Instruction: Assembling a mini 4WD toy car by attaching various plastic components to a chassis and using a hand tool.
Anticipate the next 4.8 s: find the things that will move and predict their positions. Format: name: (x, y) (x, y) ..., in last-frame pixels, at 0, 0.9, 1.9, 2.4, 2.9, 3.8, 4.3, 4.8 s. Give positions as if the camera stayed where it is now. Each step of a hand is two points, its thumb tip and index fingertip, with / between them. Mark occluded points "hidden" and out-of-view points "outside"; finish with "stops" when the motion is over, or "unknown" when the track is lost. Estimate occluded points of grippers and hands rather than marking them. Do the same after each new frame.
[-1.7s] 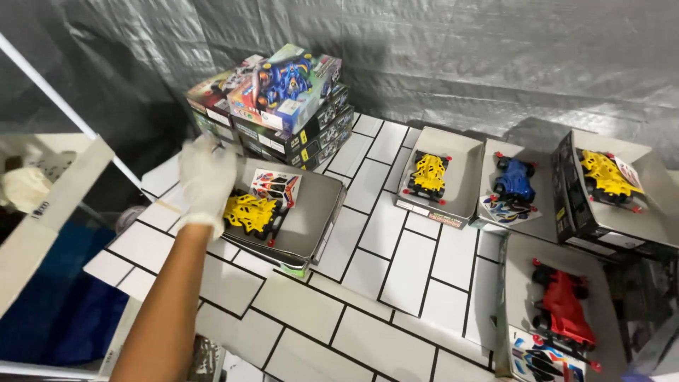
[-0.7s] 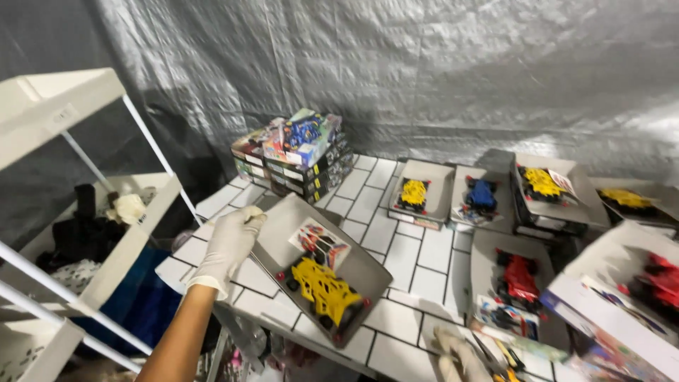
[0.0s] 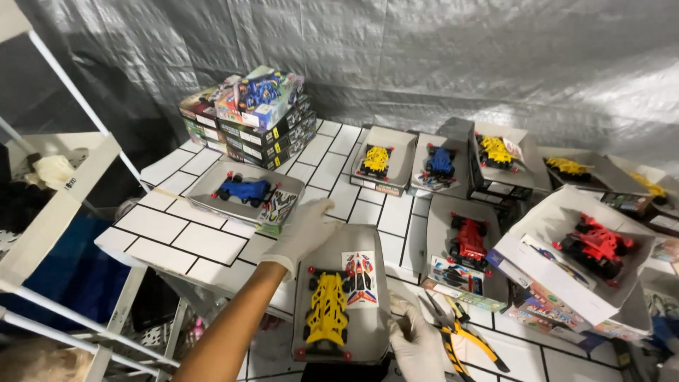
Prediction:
yellow car body shell: (328, 308) (336, 313) (334, 306) (337, 303) (343, 307) (313, 249) (308, 244) (306, 230)
black car chassis: (327, 314) (334, 318) (327, 312) (327, 306) (335, 310) (307, 254) (303, 251) (299, 236)
small red roller: (300, 352) (307, 353) (309, 355) (314, 348) (322, 352) (309, 301) (306, 295) (313, 275)
left hand: (338, 222)/(334, 207) (352, 300)/(347, 266) (331, 287)/(320, 251) (339, 283)/(336, 252) (351, 282)/(338, 252) (306, 231)/(273, 201) (301, 233)/(267, 205) (300, 224)/(282, 209)
right hand: (390, 323)/(388, 300) (384, 322)/(391, 314) (351, 270)/(349, 255) (334, 252)/(335, 258) (346, 260)/(347, 251) (343, 274)/(345, 268) (342, 273)/(342, 265) (336, 277)/(341, 267)

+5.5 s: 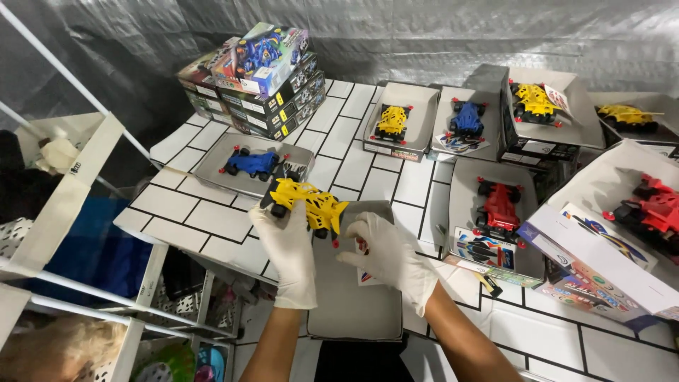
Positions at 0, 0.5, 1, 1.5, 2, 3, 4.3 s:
yellow car body shell: (308, 205) (316, 213) (319, 214) (321, 228) (333, 232) (322, 257) (319, 257)
black car chassis: (302, 212) (311, 220) (310, 221) (315, 234) (322, 241) (332, 258) (327, 259)
small red roller: (335, 243) (322, 272) (322, 272) (322, 272) hidden hidden hidden
left hand: (299, 204)/(279, 200) (302, 206)/(279, 205) (303, 206)/(278, 206) (314, 211)/(298, 201) (322, 213)/(308, 205) (343, 231)/(340, 225) (314, 226)/(319, 209)
right hand: (342, 257)/(351, 236) (347, 242)/(350, 221) (360, 230)/(362, 230) (341, 253)/(325, 235) (349, 262)/(344, 260) (354, 292)/(334, 281) (334, 282)/(342, 231)

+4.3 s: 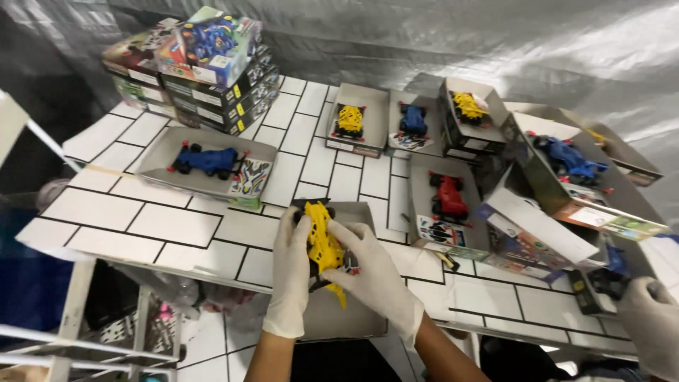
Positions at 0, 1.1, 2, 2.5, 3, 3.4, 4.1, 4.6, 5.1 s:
yellow car body shell: (325, 248) (345, 280) stops
black car chassis: (316, 253) (323, 251) (320, 251) (328, 227) (295, 238) (320, 236) (312, 249) (325, 242) (318, 237)
small silver motor: hidden (330, 272) (326, 269) (341, 256) hidden hidden hidden hidden (347, 252)
left hand: (304, 220)/(302, 204) (291, 228)/(289, 200) (290, 223)/(294, 204) (336, 253)/(329, 237) (309, 259)/(312, 252) (328, 265)/(328, 263) (320, 259)/(319, 272) (332, 253)/(313, 263) (328, 243)/(328, 273)
right hand: (325, 274)/(329, 223) (345, 263)/(344, 242) (344, 252)/(343, 241) (349, 251)/(349, 241) (390, 236)/(372, 229) (348, 260)/(358, 266) (343, 270)/(343, 257) (367, 260)/(368, 255) (341, 262)/(347, 234)

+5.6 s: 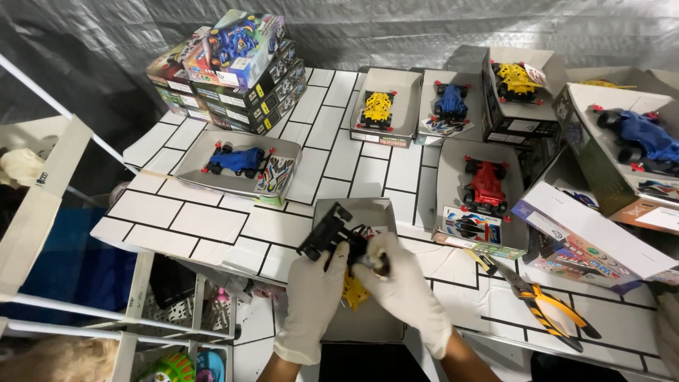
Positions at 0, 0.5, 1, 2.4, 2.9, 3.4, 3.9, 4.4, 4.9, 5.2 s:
black car chassis: (333, 239) (351, 239) (339, 223) (340, 221) (348, 230) (337, 231) (337, 228) (334, 224) (343, 248) (343, 254)
small silver motor: (371, 261) (402, 261) (406, 260) (369, 263) (382, 262) hidden hidden hidden (382, 247) (381, 247)
left hand: (346, 245)/(347, 270) (346, 246)/(345, 233) (347, 235)/(330, 247) (344, 236)/(335, 262) (350, 241)/(342, 243) (344, 248)/(342, 242) (336, 247)/(328, 268) (343, 243)/(348, 236) (349, 249)/(344, 216) (351, 255)/(341, 222)
right hand: (357, 270)/(370, 261) (387, 260)/(379, 252) (392, 260)/(388, 255) (363, 267)/(350, 241) (369, 258)/(364, 235) (362, 260)/(349, 239) (378, 238)/(350, 236) (369, 251)/(358, 233) (368, 243)/(366, 237) (356, 243)/(357, 235)

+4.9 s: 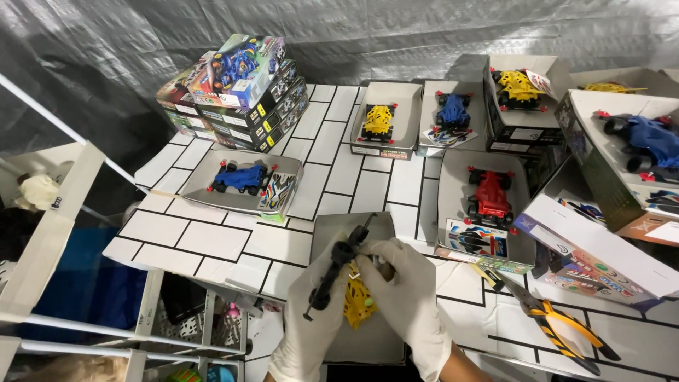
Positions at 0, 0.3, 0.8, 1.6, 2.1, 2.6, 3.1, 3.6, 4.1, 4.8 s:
small silver motor: (378, 265) (377, 265) (375, 261) (410, 267) (359, 300) (375, 277) (372, 285) (376, 284) (362, 290) (324, 287)
left hand: (343, 269)/(338, 235) (346, 274)/(336, 241) (346, 266)/(338, 237) (343, 282)/(323, 304) (363, 297)/(363, 296) (342, 291)/(335, 299) (365, 294)/(362, 285) (372, 290)/(370, 290) (382, 291)/(376, 288) (311, 300)/(326, 288)
right hand: (364, 261)/(361, 256) (351, 261)/(352, 254) (361, 260)/(360, 261) (393, 268)/(390, 266) (366, 303)/(351, 285) (386, 287)/(368, 273) (379, 291)/(367, 273) (382, 285)/(379, 279) (380, 287)/(382, 281) (392, 281)/(374, 276)

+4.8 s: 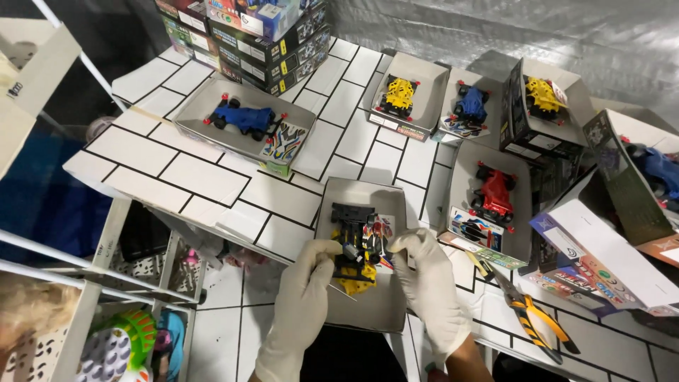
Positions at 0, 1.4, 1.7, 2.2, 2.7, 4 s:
left hand: (326, 262)/(343, 252) (351, 281)/(354, 250) (358, 291)/(359, 288) (372, 293)/(375, 286) (388, 296)/(390, 292) (347, 287)/(352, 269)
right hand: (401, 257)/(389, 250) (365, 279)/(362, 261) (378, 283)/(378, 276) (388, 285)/(393, 283) (411, 274)/(406, 265) (385, 303)/(378, 266)

